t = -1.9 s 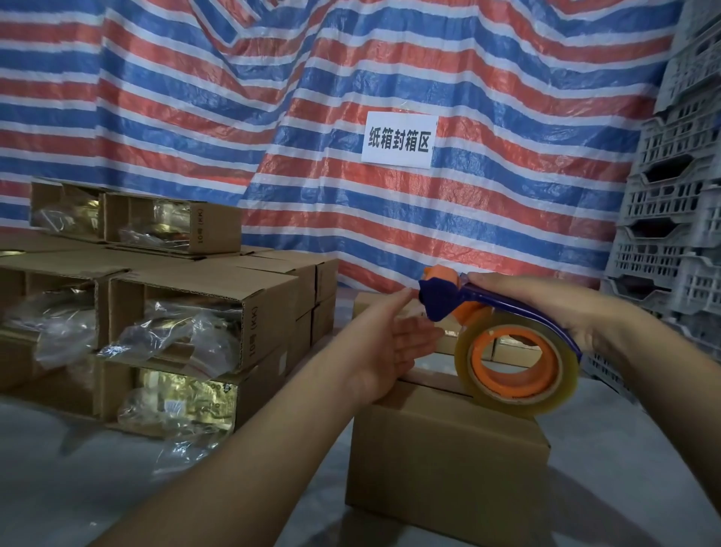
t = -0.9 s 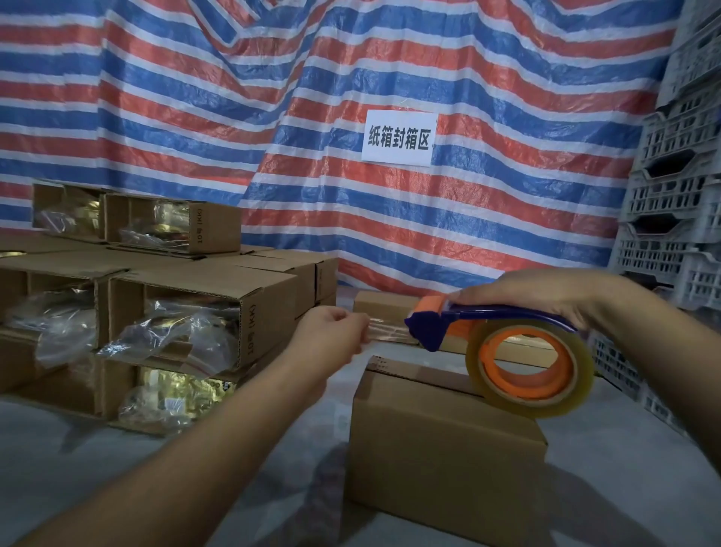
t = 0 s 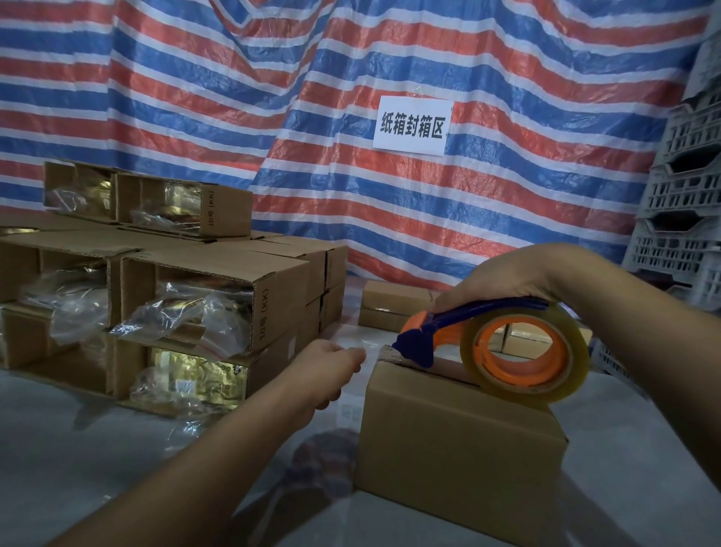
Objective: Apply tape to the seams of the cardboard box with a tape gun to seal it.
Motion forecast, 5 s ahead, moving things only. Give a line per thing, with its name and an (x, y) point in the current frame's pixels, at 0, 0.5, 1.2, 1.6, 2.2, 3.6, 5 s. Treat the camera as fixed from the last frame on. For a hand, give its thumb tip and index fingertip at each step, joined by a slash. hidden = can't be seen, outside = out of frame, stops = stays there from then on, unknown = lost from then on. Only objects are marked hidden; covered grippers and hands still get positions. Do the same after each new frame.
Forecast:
blue and orange tape gun: (496, 338) (493, 337) (494, 337) (535, 355) (601, 385) (676, 425) (644, 474)
left hand: (361, 348)/(359, 369) (380, 366)/(374, 394) (394, 341)/(386, 369) (394, 342)/(388, 365) (487, 410)/(474, 360) (583, 454)/(566, 389) (408, 380)/(385, 336)

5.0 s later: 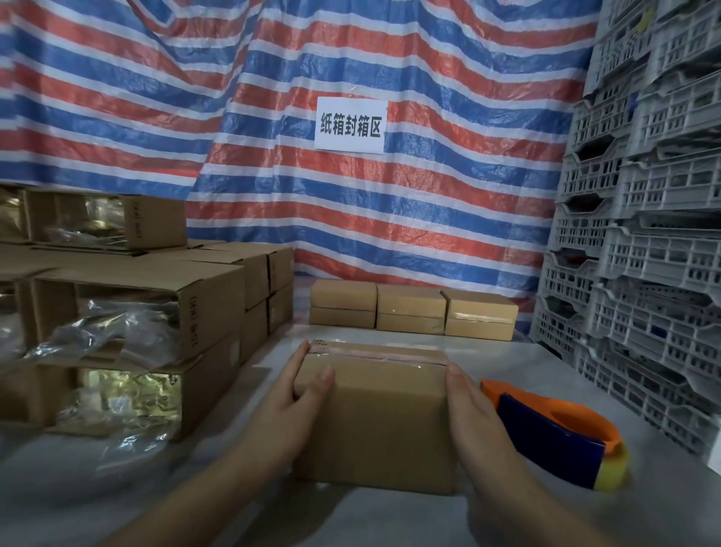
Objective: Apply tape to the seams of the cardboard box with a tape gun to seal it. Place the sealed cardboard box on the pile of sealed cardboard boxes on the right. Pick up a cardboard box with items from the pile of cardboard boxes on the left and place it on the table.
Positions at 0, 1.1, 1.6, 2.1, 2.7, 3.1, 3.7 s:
small brown cardboard box: (376, 415) (357, 349) (343, 334) (343, 316) (328, 310) stops
small brown cardboard box: (107, 220) (107, 220) (107, 220) (107, 220) (107, 220) (107, 220) (119, 229)
left hand: (327, 366)/(313, 329) (318, 306)/(334, 322) (302, 309)/(299, 319) (307, 292)/(308, 305) (347, 228)/(353, 234) (218, 129)/(226, 172) (148, 217)/(123, 219)
right hand: (454, 355)/(439, 350) (393, 317)/(386, 339) (367, 320)/(372, 328) (360, 300)/(370, 315) (372, 256)/(365, 267) (299, 211)/(299, 236) (218, 224)/(222, 237)

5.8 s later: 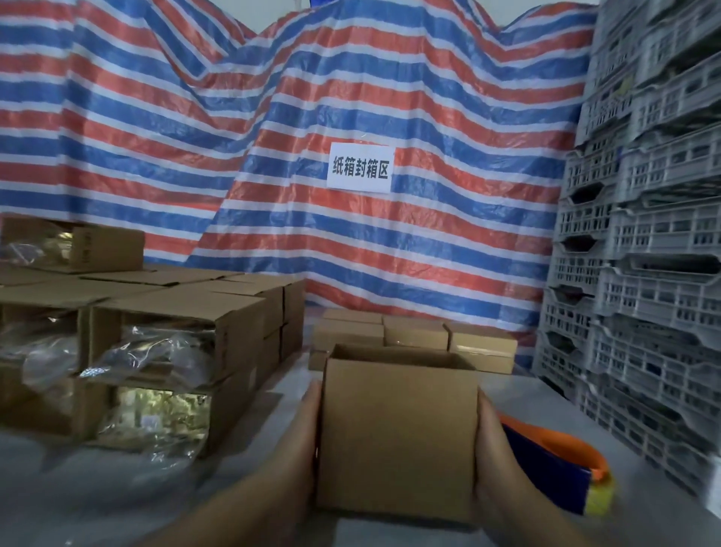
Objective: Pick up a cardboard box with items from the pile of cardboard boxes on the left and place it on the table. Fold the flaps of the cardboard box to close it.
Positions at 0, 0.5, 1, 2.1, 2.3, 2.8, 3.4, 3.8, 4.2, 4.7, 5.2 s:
blue and orange tape gun: (558, 465) (558, 465) (558, 465) (558, 465) (558, 465) (558, 465) (558, 465) (558, 465) (538, 467) (511, 401) (447, 317)
small brown cardboard box: hidden (397, 433) (397, 436) (395, 441) (394, 444) (394, 443) (394, 448) (391, 450) (393, 447) (393, 445) (393, 440)

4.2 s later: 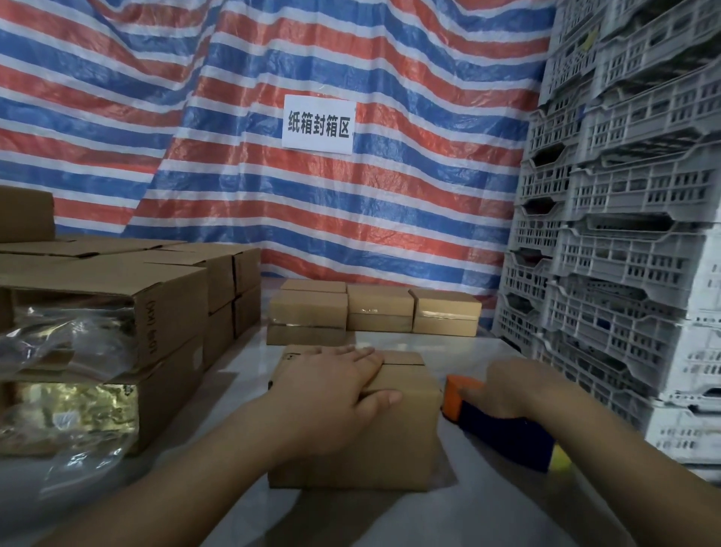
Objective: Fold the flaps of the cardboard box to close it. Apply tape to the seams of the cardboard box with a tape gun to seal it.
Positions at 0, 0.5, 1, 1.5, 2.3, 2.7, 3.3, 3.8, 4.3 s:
blue and orange tape gun: (507, 431) (480, 366) (414, 277) (403, 301) (397, 304) (392, 305) (375, 311) (387, 317) (370, 322)
left hand: (396, 391)/(389, 346) (404, 397)/(391, 346) (371, 349)/(381, 355) (305, 261)/(344, 303) (335, 273)/(341, 278) (329, 294)/(337, 302) (285, 319)/(282, 310) (266, 316)/(265, 328) (270, 359)/(271, 374)
right hand: (457, 382)/(479, 385) (464, 347)/(489, 376) (408, 225)/(399, 267) (393, 263)/(392, 302) (383, 265)/(383, 303) (376, 266)/(380, 301) (347, 276)/(361, 305) (349, 291)/(366, 312) (325, 305)/(346, 313)

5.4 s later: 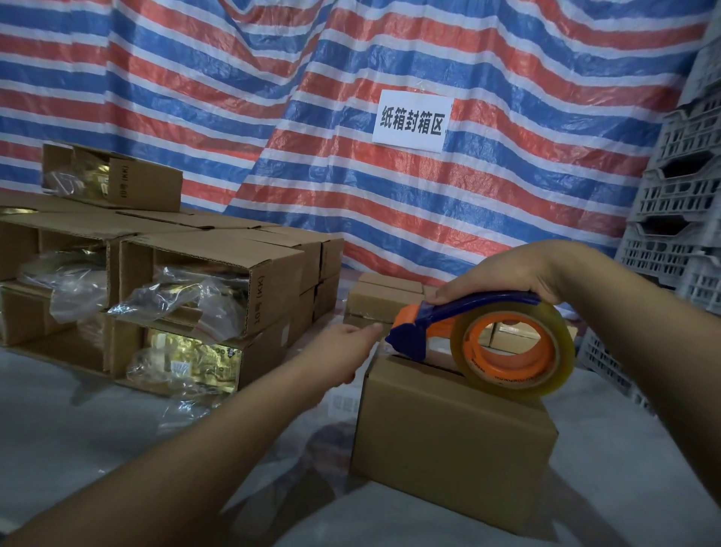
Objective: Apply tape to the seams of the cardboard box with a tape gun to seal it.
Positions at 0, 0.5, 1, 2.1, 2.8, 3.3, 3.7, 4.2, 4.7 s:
blue and orange tape gun: (487, 333) (511, 335) (578, 352) (679, 395) outside outside (704, 481) (634, 464) outside
small brown cardboard box: (453, 434) (460, 438) (475, 440) (481, 443) (477, 431) stops
left hand: (376, 324)/(373, 352) (397, 333)/(390, 356) (410, 314)/(407, 334) (527, 435)/(493, 358) (571, 452)/(539, 359) (576, 457)/(563, 377) (573, 454)/(566, 380) (573, 451)/(559, 389) (579, 454)/(557, 382)
right hand: (429, 306)/(446, 320) (453, 309)/(479, 329) (493, 324)/(498, 333) (585, 354)/(563, 379) (627, 370)/(626, 405) (645, 379)/(663, 412) (594, 458)/(650, 452) (573, 448)/(627, 466) (605, 343)/(586, 371)

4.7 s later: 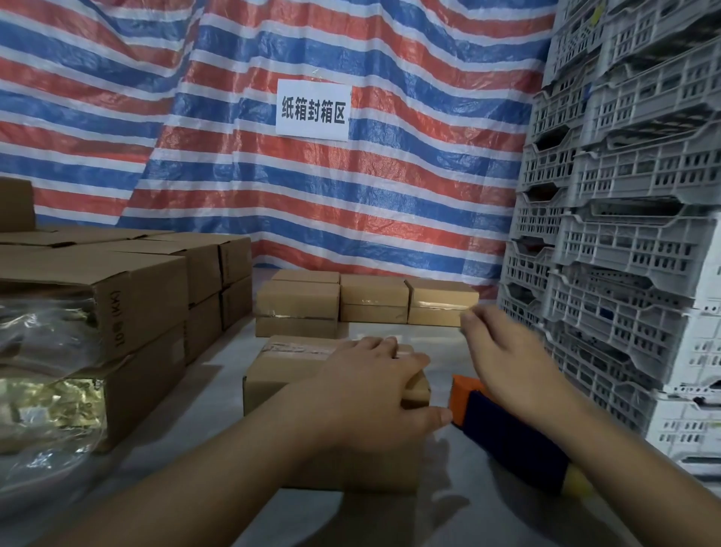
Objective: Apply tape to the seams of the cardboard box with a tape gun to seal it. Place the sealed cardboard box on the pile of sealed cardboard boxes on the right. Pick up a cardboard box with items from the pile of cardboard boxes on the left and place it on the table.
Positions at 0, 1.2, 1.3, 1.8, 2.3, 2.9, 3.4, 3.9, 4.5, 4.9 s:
small brown cardboard box: (336, 412) (342, 365) (345, 371) (381, 352) (381, 319) (373, 311) (360, 298) (360, 298) (360, 298) hidden
left hand: (448, 409)/(435, 347) (287, 317)/(287, 330) (297, 326)/(294, 341) (348, 316)/(341, 318) (363, 291)/(336, 279) (337, 290)/(343, 267) (341, 332)/(308, 381) (85, 328)/(83, 348) outside outside
right hand: (465, 304)/(456, 332) (379, 312)/(389, 336) (380, 319)/(380, 346) (377, 350)/(393, 331) (382, 315)/(394, 306) (376, 298)/(389, 280) (344, 303)/(365, 312) (255, 325)/(259, 296) (94, 202)/(91, 174) (41, 162)/(52, 139)

